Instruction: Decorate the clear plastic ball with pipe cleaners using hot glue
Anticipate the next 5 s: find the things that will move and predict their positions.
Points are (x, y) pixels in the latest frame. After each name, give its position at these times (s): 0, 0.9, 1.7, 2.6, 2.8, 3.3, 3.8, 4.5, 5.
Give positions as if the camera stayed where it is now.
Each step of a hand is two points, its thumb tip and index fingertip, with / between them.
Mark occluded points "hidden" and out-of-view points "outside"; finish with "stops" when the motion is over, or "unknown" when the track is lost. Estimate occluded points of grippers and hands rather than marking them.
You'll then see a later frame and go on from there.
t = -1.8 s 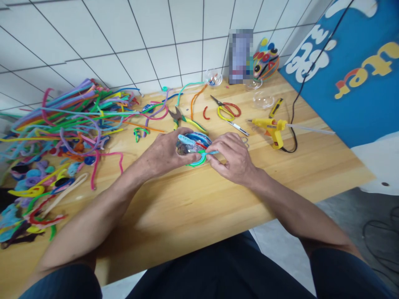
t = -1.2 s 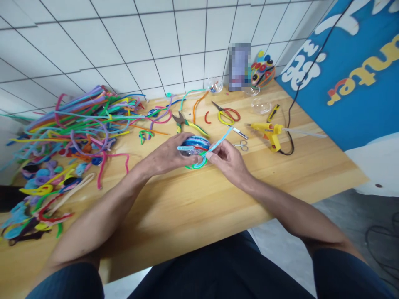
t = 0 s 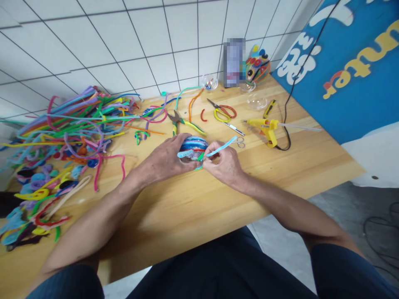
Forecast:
clear plastic ball wrapped with pipe cleaners: (193, 152) (193, 143) (189, 146) (185, 146) (184, 147) (185, 146) stops
scissors with red and yellow handles: (222, 111) (222, 111) (219, 110) (222, 148) (215, 160) (206, 159) (206, 161) stops
light blue pipe cleaner piece: (221, 147) (218, 134) (196, 139) (186, 129) (185, 135) (189, 134) (207, 143) (214, 141) (218, 129)
left hand: (200, 163)/(195, 141) (202, 153)/(190, 128) (194, 156)/(179, 132) (190, 151)/(178, 135) (191, 153)/(178, 135) (192, 155)/(176, 135) (197, 158)/(179, 135) stops
right hand: (205, 159)/(205, 157) (218, 151)/(220, 147) (222, 113)/(225, 110) (226, 155)/(217, 141) (217, 162)/(211, 147) (207, 162)/(202, 148) (210, 164)/(204, 151) (212, 165)/(204, 153) (210, 166)/(205, 158)

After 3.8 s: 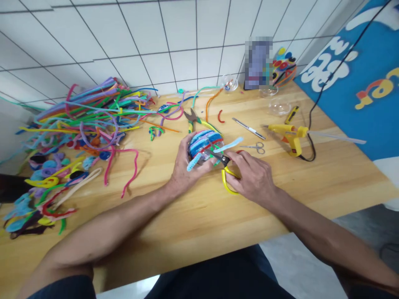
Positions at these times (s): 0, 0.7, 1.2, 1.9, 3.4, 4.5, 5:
scissors with red and yellow handles: (227, 164) (227, 164) (229, 166) (235, 138) (241, 139) stops
light blue pipe cleaner piece: (229, 145) (238, 143) (243, 131) hidden hidden hidden hidden
left hand: (217, 161)/(198, 134) (217, 162)/(200, 135) (217, 161)/(200, 135) (217, 163)/(202, 138) (219, 166)/(204, 138) stops
right hand: (228, 168)/(223, 154) (229, 169)/(223, 156) (228, 170)/(224, 161) (236, 145)/(234, 135) (218, 156)/(223, 143) stops

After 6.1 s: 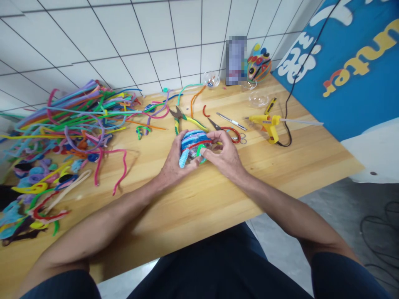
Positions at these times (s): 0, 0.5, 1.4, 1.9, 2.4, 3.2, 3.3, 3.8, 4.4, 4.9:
scissors with red and yellow handles: (226, 131) (226, 131) (226, 131) (226, 131) (226, 131) (221, 133) (221, 133) (210, 115) stops
small silver scissors: (243, 139) (243, 139) (243, 139) (243, 139) (243, 139) (243, 139) (243, 139) (243, 139) (238, 140) (228, 142)
right hand: (201, 150)/(206, 137) (203, 147)/(207, 138) (223, 129)/(223, 124) (227, 122)/(226, 122) (227, 115)/(224, 116) (223, 131)/(228, 129) (222, 130)/(228, 129) (220, 112)/(219, 109) (238, 141)/(237, 142) (224, 144)/(223, 141)

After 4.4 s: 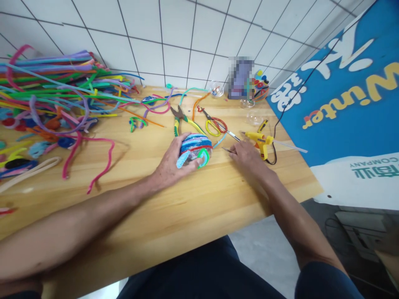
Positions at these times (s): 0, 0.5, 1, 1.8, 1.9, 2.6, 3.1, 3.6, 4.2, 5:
small silver scissors: (231, 151) (228, 152) (215, 161) stops
right hand: (231, 151)/(230, 152) (224, 154)/(224, 151) (210, 161)/(205, 158) (209, 161)/(205, 158) (209, 161)/(205, 158) (209, 161)/(204, 158) (209, 160)/(203, 159) (210, 160)/(206, 157) (211, 159)/(207, 158) (209, 159)/(202, 159)

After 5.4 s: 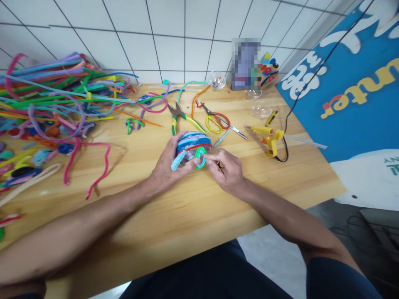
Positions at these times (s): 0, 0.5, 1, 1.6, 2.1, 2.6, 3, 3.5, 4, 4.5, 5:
small silver scissors: (215, 161) (233, 151) (242, 164) stops
yellow hot glue gun: (268, 136) (268, 136) (269, 136) (257, 136) (240, 152) (237, 152) stops
right hand: (208, 160)/(200, 160) (229, 151)/(224, 147) (266, 141)/(277, 138) (243, 151)/(241, 148) (234, 160)/(237, 162) (232, 160)/(233, 161) (234, 160)/(238, 164) (233, 159)/(237, 163) stops

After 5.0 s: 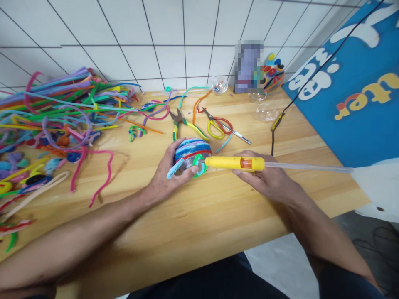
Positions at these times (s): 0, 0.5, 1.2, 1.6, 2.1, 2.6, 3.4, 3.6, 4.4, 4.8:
yellow hot glue gun: (237, 164) (237, 163) (237, 165) (236, 165) (237, 162) (235, 164) (241, 161) (255, 151) (269, 133) (273, 127)
right hand: (234, 169)/(235, 171) (236, 169)/(239, 172) (235, 169)/(241, 174) (235, 170)/(243, 175) (234, 168)/(243, 172) (234, 170)/(243, 175) (236, 171)/(245, 175) (243, 163)/(247, 164) unknown

